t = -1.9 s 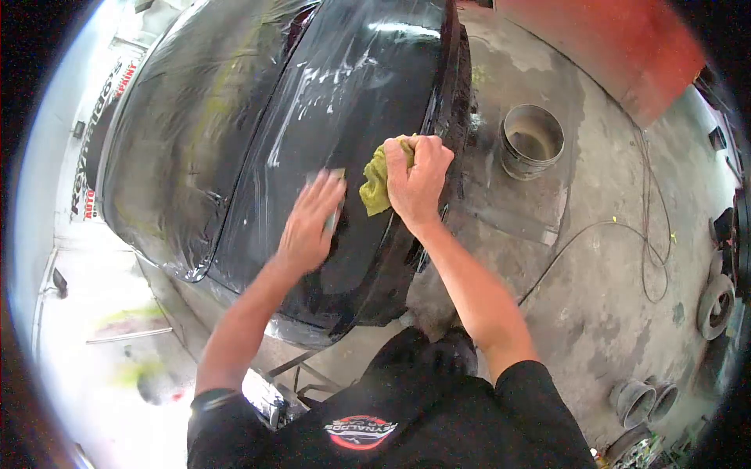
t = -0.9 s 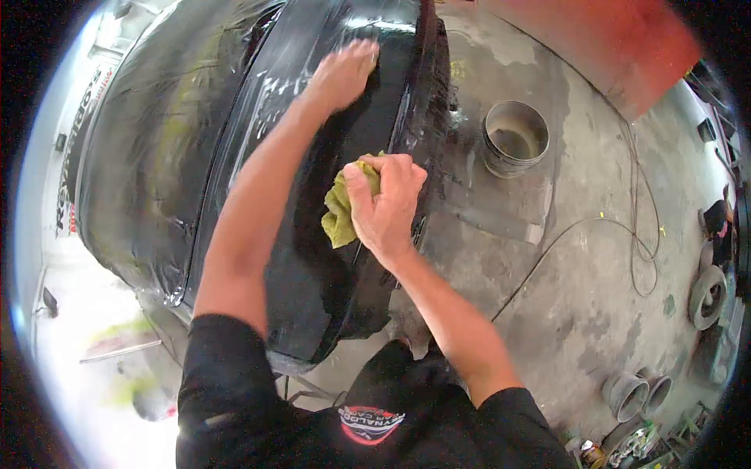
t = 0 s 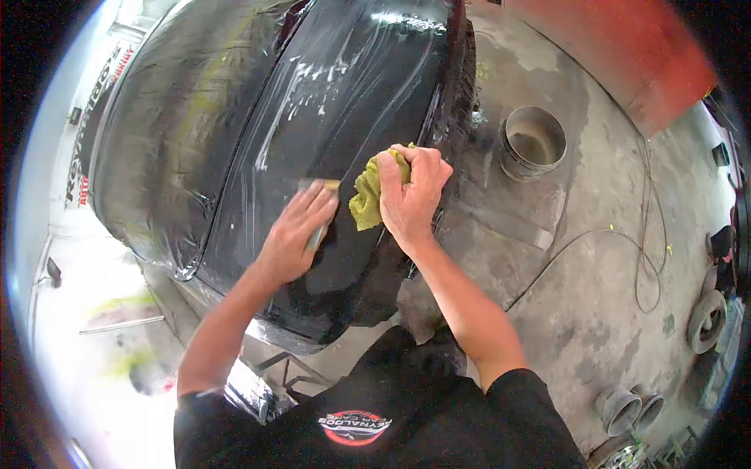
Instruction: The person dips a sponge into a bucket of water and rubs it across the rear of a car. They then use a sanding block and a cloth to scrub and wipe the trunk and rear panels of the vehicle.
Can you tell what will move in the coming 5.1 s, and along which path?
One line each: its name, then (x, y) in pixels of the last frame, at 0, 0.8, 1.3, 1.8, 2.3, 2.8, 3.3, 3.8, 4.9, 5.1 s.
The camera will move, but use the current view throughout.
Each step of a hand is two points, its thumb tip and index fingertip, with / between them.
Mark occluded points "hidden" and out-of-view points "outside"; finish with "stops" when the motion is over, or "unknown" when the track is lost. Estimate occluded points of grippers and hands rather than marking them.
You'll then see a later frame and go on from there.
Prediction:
yellow-green cloth: (372, 190) (373, 186) (375, 190) (362, 196) (367, 194) (365, 196) (366, 193) (365, 194) (361, 198) (359, 198)
yellow sanding block wrapped in gray sandpaper: (318, 211) (283, 290) (328, 179) (292, 235) (303, 220) (301, 244) (261, 285) (247, 287) (241, 270) (284, 132)
left hand: (317, 226)/(334, 199) (291, 303)/(292, 279) (328, 185)/(334, 156) (290, 250)/(300, 224) (308, 226)/(314, 199) (296, 249)/(310, 230) (264, 292)/(265, 273) (252, 289)/(251, 271) (245, 271)/(244, 251) (281, 135)/(287, 113)
right hand: (382, 157)/(395, 153) (383, 153)/(396, 147) (382, 153)/(396, 149) (359, 159)/(377, 150) (363, 159)/(381, 149) (362, 158)/(381, 150) (364, 157)/(384, 149) (361, 157)/(383, 150) (361, 158)/(378, 154) (360, 157)/(376, 153)

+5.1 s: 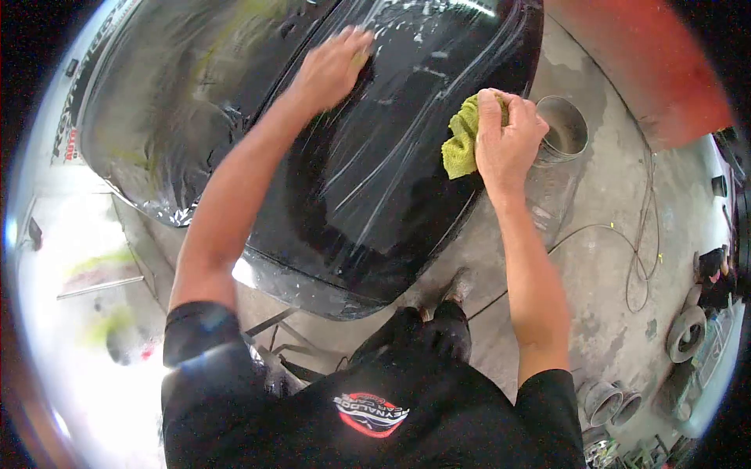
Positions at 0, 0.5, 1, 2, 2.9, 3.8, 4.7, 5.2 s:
yellow-green cloth: (465, 136) (466, 135) (470, 134) (485, 127) (482, 131) (481, 129) (466, 135) (461, 40)
yellow sanding block wrapped in gray sandpaper: (360, 53) (315, 91) (291, 114) (405, 19) (350, 125) (373, 39) (362, 111) (311, 223)
left hand: (358, 55)/(368, 34) (318, 93)/(325, 68) (294, 111)/(303, 86) (410, 15)/(417, 5) (348, 139)/(363, 111) (376, 46)/(381, 27) (361, 117)/(371, 91) (317, 240)/(318, 208)
right hand: (482, 92)/(492, 94) (481, 97)/(490, 95) (483, 98)/(492, 95) (491, 100)/(506, 96) (492, 99)/(505, 98) (490, 98)/(505, 94) (464, 104)/(487, 82) (447, 9)/(462, 2)

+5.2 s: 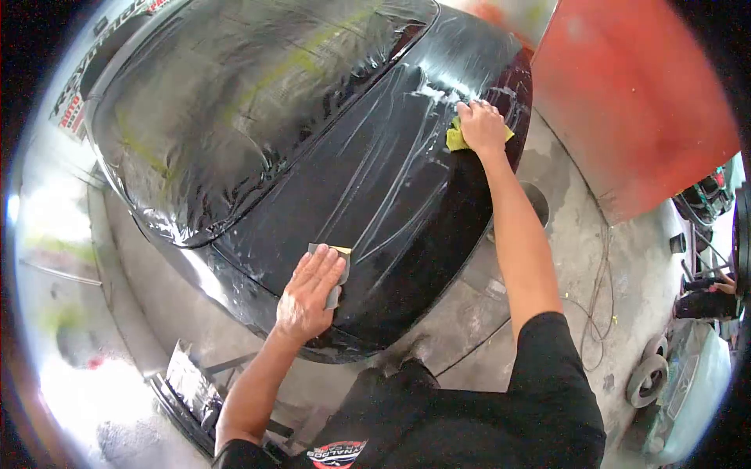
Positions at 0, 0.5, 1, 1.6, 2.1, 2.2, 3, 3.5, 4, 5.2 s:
yellow-green cloth: (462, 136) (353, 224) (405, 148) (399, 152) stops
yellow sanding block wrapped in gray sandpaper: (331, 272) (331, 275) (366, 298) (372, 298) (362, 308) (350, 300) (259, 252) (269, 261) (283, 257) (247, 245)
left hand: (332, 287)/(340, 260) (325, 291)/(336, 261) (380, 306)/(351, 291) (386, 304)/(356, 297) (367, 304)/(341, 305) (363, 304)/(337, 304) (265, 255)/(250, 250) (273, 266)/(258, 260) (284, 262)/(263, 248) (254, 253)/(241, 249)
right hand: (458, 109)/(469, 103) (328, 197)/(334, 169) (387, 121)/(391, 105) (383, 127)/(384, 108) stops

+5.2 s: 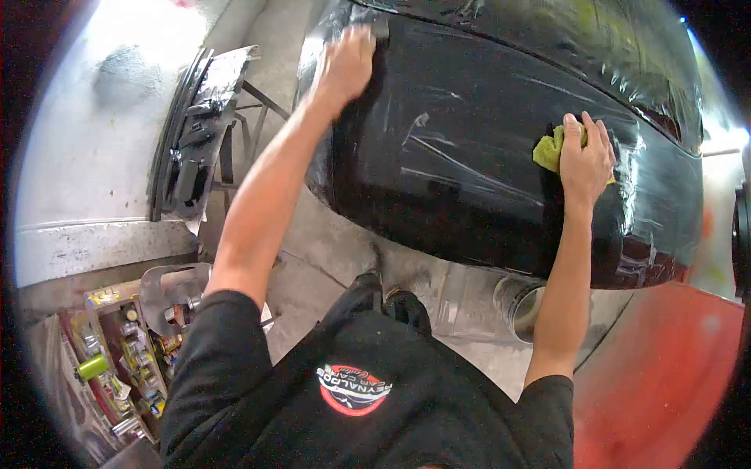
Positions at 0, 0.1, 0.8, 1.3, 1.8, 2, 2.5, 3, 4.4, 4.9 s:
yellow-green cloth: (552, 151) (553, 151) (548, 151) (548, 153) (604, 230) (632, 284) (615, 262) (613, 261) (612, 258) (617, 267)
yellow sanding block wrapped in gray sandpaper: (373, 35) (365, 96) (363, 173) (363, 189) (383, 98) (404, 188) (417, 188) (583, 233) (579, 197) (633, 207)
left hand: (369, 45)/(366, 33) (360, 104)/(357, 83) (357, 182)/(355, 151) (354, 193)/(354, 163) (375, 115)/(391, 92) (388, 203)/(422, 185) (392, 193)/(437, 188) (565, 232)/(592, 237) (577, 201)/(595, 197) (630, 212)/(637, 208)
right hand: (571, 117)/(588, 113) (570, 118)/(587, 114) (565, 114)/(583, 111) (564, 115)/(582, 111) (543, 167)/(562, 151) (616, 231)/(627, 228) (628, 247)/(636, 247) (631, 251)/(637, 251) stops

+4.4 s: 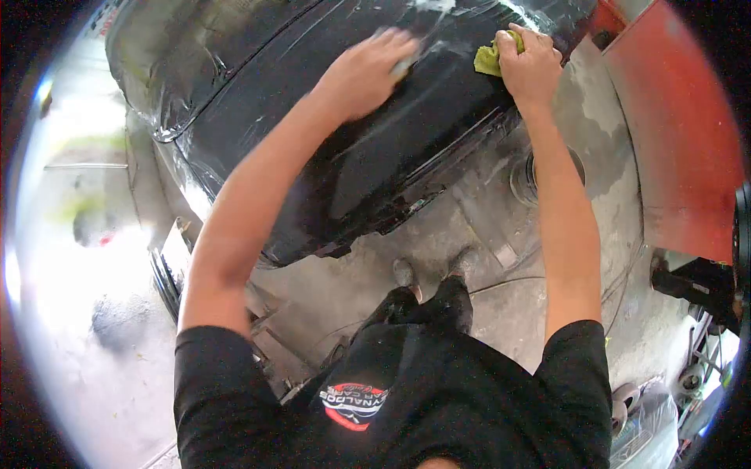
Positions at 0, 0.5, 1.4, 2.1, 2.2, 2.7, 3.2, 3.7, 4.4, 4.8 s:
yellow-green cloth: (493, 57) (499, 56) (504, 53) (486, 56) (473, 51) (232, 170) (232, 170) (292, 93) (305, 76) (305, 74)
yellow sanding block wrapped in gray sandpaper: (402, 59) (467, 10) (331, 112) (348, 129) (317, 167) (207, 211) (383, 151) (357, 166) (545, 0) (378, 50)
left hand: (402, 63)/(413, 42) (468, 15)/(473, 6) (327, 125)/(343, 101) (351, 142)/(358, 114) (318, 182)/(322, 153) (186, 208)/(199, 169) (338, 163)/(341, 116) (318, 100)/(300, 76) (303, 87)/(290, 85) (302, 83)/(289, 71)
right hand: (504, 34)/(513, 26) (507, 34)/(516, 27) (502, 34)/(511, 26) (488, 27)/(502, 22) (470, 26)/(485, 21) (268, 188)/(243, 142) (399, 169)/(382, 119) (355, 198)/(369, 142) (543, 3)/outside (384, 63)/(383, 38)

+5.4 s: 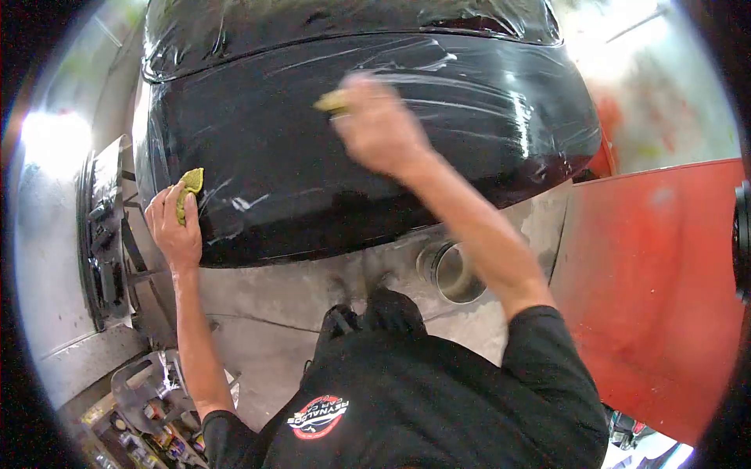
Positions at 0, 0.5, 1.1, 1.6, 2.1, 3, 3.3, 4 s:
yellow-green cloth: (188, 191) (187, 197) (183, 199) (184, 198) (184, 196) (181, 201) (179, 202) (158, 216)
yellow sanding block wrapped in gray sandpaper: (341, 100) (491, 85) (372, 85) (290, 83) (395, 57) (238, 88) (380, 61) (195, 100)
left hand: (188, 197)/(180, 185) (191, 200)/(179, 197) (187, 202)/(174, 199) (184, 199)/(172, 197) (187, 199)/(175, 198) (184, 199)/(172, 198) stops
right hand: (342, 125)/(347, 96) (494, 101)/(489, 77) (384, 101)/(368, 78) (300, 87)/(286, 70) (404, 71)/(386, 55) (247, 90)/(233, 80) (384, 72)/(363, 52) (204, 107)/(195, 94)

